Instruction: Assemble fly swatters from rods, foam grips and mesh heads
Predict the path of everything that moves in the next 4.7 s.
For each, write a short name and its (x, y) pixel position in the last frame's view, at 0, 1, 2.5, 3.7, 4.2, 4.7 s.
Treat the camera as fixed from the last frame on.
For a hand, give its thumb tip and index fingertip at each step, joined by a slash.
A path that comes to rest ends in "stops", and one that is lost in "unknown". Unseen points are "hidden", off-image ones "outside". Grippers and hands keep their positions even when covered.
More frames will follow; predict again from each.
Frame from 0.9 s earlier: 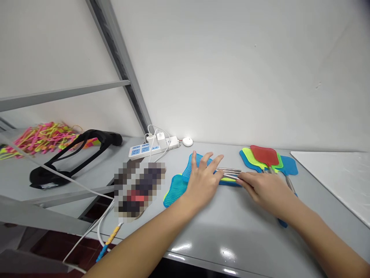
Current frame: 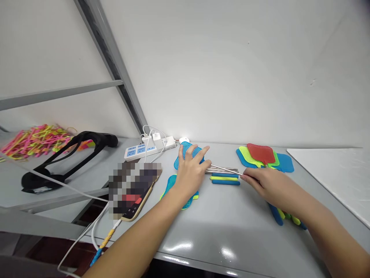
blue mesh swatter head: (187, 156) (158, 151) (101, 140) (84, 132) (84, 191) (118, 214)
telescopic rod with blue grip: (246, 176) (246, 166) (224, 172) (224, 177) outside outside
left hand: (204, 164)/(208, 166) (214, 162)/(210, 163) (184, 167)/(174, 167) (237, 202)/(248, 205) (132, 211)/(156, 197) (124, 228)/(146, 228)
right hand: (243, 175)/(250, 185) (259, 170)/(262, 178) (307, 197)/(309, 198) outside/(366, 217) outside outside

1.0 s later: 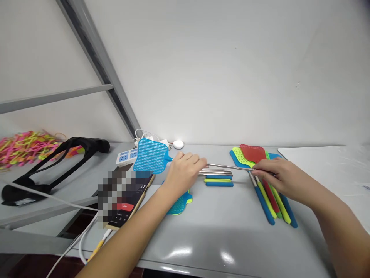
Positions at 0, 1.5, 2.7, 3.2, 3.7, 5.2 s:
blue mesh swatter head: (152, 156) (91, 148) (73, 140) (74, 200) (111, 221) (196, 158)
telescopic rod with blue grip: (238, 168) (237, 179) (226, 183) hidden hidden (269, 185)
left hand: (207, 165)/(204, 166) (177, 172)/(167, 173) (229, 206)/(239, 208) (120, 222)/(147, 205) (112, 240)/(136, 238) (219, 165)/(233, 179)
right hand: (251, 172)/(254, 179) (298, 197)/(300, 197) outside/(352, 214) outside outside (251, 215)/(244, 207)

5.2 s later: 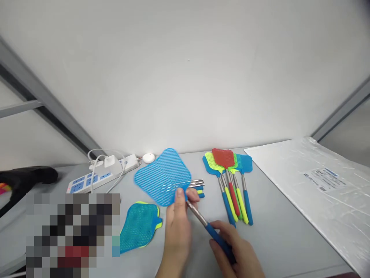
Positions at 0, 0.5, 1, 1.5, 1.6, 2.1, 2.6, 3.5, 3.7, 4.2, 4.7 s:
blue mesh swatter head: (163, 178) (239, 159) (237, 161) (240, 163) stops
telescopic rod with blue grip: (209, 228) (251, 187) (240, 190) (242, 208) stops
telescopic metal rod: (186, 182) (186, 182) (186, 182) (186, 182) (186, 182) (180, 181) (253, 210) (190, 269) (188, 262) (173, 256) (177, 229)
blue foam grip: (200, 196) (200, 196) (200, 196) (200, 196) (193, 204) (202, 224) (173, 249) (177, 247) (178, 247) (175, 248) (186, 231)
left hand: (181, 189)/(196, 200) (213, 227)/(220, 231) (201, 229)/(207, 233) (203, 227)/(204, 206) (203, 227)/(203, 209) (204, 231)/(203, 223) (175, 252)/(172, 268) (183, 250)/(175, 269) (185, 249)/(176, 267) (180, 246)/(176, 264) (187, 237)/(188, 221)
right hand: (213, 238)/(210, 226) (253, 192)/(253, 187) (243, 198)/(242, 194) (204, 187)/(202, 188) (194, 178)/(194, 181) (190, 175)/(191, 178) (275, 195)/(268, 200) (199, 261)/(191, 262) (197, 255)/(188, 258) (172, 252)/(169, 257) (168, 211)/(176, 235)

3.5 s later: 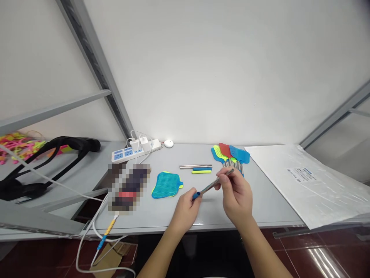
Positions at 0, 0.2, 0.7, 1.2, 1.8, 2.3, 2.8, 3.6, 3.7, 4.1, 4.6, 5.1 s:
telescopic metal rod: (216, 182) (215, 180) (202, 187) (205, 175) (199, 181) (197, 183) (191, 191) (152, 192) (151, 191) (167, 189) (191, 192) (194, 196)
blue foam grip: (194, 197) (194, 197) (193, 198) (200, 189) hidden hidden hidden (151, 209) (150, 208) (160, 206) (180, 203) (182, 205)
blue mesh swatter head: (167, 185) (167, 185) (167, 185) (167, 185) (167, 185) (167, 185) (167, 185) (167, 186) (169, 183) (193, 171) (204, 173) (200, 175)
left hand: (200, 195)/(195, 203) (201, 195)/(195, 203) (199, 192)/(195, 202) (203, 188)/(204, 180) unknown
right hand: (222, 175)/(218, 177) (221, 174)/(216, 176) (203, 182)/(201, 184) (200, 164)/(203, 177) (191, 172)/(199, 185) (190, 174)/(198, 185) (178, 190)/(180, 194) (167, 199)/(173, 173) (169, 196)/(177, 171) (190, 180)/(206, 165) (204, 180)/(210, 168) (204, 185)/(205, 169)

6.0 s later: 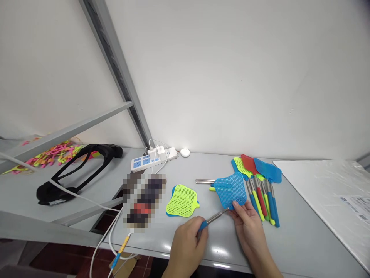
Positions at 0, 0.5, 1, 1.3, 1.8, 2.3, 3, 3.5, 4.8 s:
telescopic metal rod: (215, 217) (222, 216) (221, 215) (221, 214) (220, 214) (221, 214) (223, 217) (224, 219) (228, 221)
blue foam grip: (202, 226) (210, 224) (208, 223) (208, 222) (207, 222) (207, 223) (210, 225) (210, 225) hidden
blue mesh swatter head: (231, 191) (237, 191) (243, 189) (248, 192) (251, 195) (254, 198) (259, 204) (259, 206) (268, 207)
left hand: (204, 226)/(205, 234) (207, 224)/(210, 230) (207, 225)/(210, 230) (207, 224)/(209, 230) (207, 224)/(209, 229) (207, 224)/(209, 228) (209, 226)/(212, 224) (209, 226)/(212, 225) (221, 228)/(219, 232)
right hand: (237, 201)/(239, 193) (244, 200)/(242, 204) (240, 199)/(242, 203) (240, 200)/(243, 206) (240, 202)/(243, 208) (241, 201)/(245, 213) (245, 205)/(246, 220) (246, 208)/(247, 221) (248, 214)/(256, 233)

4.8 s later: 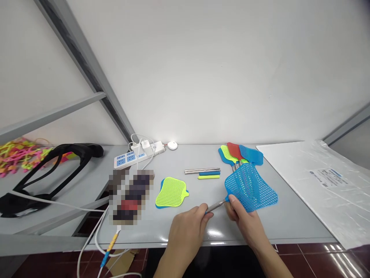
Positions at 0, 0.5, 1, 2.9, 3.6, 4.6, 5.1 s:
telescopic metal rod: (214, 206) (228, 215) (227, 209) (274, 221) (237, 207) (256, 207) (240, 207)
blue foam grip: hidden (199, 216) (202, 209) (149, 219) (128, 206) (168, 207) (150, 215)
blue mesh swatter head: (250, 188) (274, 215) (278, 213) hidden outside outside (358, 202)
left hand: (208, 213)/(207, 217) (214, 212)/(219, 212) (231, 230)/(236, 233) (174, 204)/(174, 229) (151, 199)/(160, 209) (166, 199)/(178, 204) (148, 208)/(165, 208)
right hand: (231, 196)/(240, 213) (241, 212)/(243, 228) (238, 204)/(243, 225) (231, 205)/(242, 230) (266, 199)/(269, 218) (261, 198)/(262, 221) (279, 197)/(271, 213)

